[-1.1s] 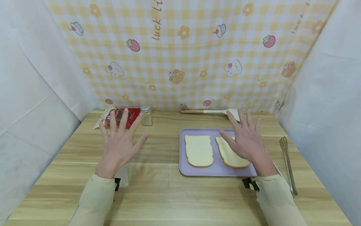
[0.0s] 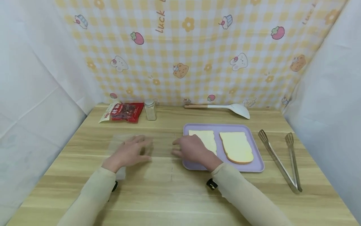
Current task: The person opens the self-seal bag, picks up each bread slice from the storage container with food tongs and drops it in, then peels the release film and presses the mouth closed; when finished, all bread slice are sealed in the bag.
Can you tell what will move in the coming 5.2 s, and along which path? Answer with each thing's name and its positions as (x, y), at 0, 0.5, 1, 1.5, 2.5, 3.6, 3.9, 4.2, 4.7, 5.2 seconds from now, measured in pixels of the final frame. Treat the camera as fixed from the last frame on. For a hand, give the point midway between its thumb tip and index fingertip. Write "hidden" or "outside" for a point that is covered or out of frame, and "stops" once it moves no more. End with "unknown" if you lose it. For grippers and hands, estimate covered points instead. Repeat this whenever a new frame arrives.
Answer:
clear plastic self-seal bag: (143, 157) (142, 157) (143, 156) (143, 156) (143, 155) (142, 152) (140, 149) stops
left hand: (149, 150) (150, 151) (149, 153) (147, 157) (146, 155) (142, 147) (139, 142) (134, 136) (136, 139) (138, 142)
right hand: (171, 150) (172, 160) stops

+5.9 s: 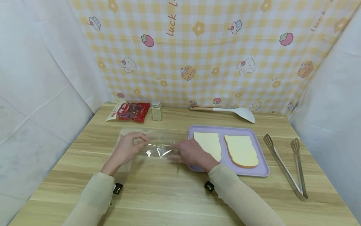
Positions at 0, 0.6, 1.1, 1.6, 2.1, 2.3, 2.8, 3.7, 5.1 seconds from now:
metal food tongs: (292, 168) (292, 168) (292, 168) (292, 168) (292, 168) (292, 169) (292, 167) (259, 150) (222, 170)
right hand: (166, 155) (166, 160) (171, 156) (219, 137) (286, 151) (290, 158) (291, 169) (259, 156) (223, 171)

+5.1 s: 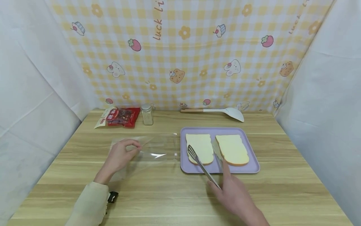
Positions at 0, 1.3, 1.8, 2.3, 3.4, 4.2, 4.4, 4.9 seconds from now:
metal food tongs: (213, 169) (216, 171) (214, 167) (214, 166) (218, 161) (215, 164) (214, 163) (211, 163)
white bread slice: (200, 149) (201, 148) (201, 147) (200, 146) (195, 141) (188, 154) (187, 153) (183, 156)

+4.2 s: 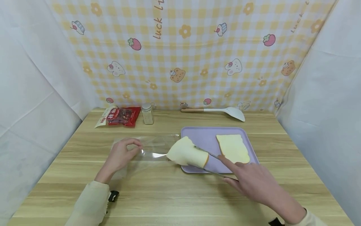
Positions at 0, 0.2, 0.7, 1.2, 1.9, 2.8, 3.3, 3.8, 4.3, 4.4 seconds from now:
metal food tongs: (215, 164) (214, 164) (211, 164) (209, 164) (210, 157) (207, 157) stops
white bread slice: (188, 154) (187, 153) (184, 156) (181, 159) (182, 154) (179, 156) (178, 157) (177, 158) (178, 155) (178, 155)
right hand: (219, 171) (218, 169) (216, 169) (215, 167) (217, 160) (213, 159) stops

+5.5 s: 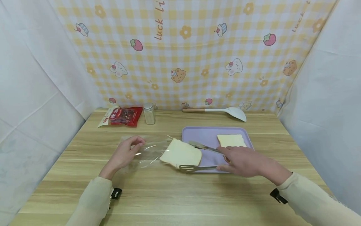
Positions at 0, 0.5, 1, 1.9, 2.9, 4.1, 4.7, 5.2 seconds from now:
metal food tongs: (208, 158) (208, 157) (208, 158) (211, 156) (204, 152) (195, 151) (191, 152) (189, 155)
white bread slice: (181, 155) (181, 155) (181, 155) (182, 152) (175, 154) (167, 151) (163, 154) (162, 155)
right hand: (215, 160) (216, 160) (216, 161) (218, 158) (211, 155) (202, 152) (198, 154) (197, 156)

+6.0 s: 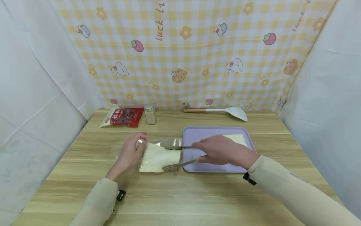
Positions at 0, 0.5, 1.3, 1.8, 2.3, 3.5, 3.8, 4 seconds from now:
white bread slice: (160, 158) (164, 154) (163, 155) (162, 157) (161, 156) (158, 157) (161, 150) (161, 152)
left hand: (143, 142) (141, 143) (154, 149) (150, 142) (148, 141) (146, 139) stops

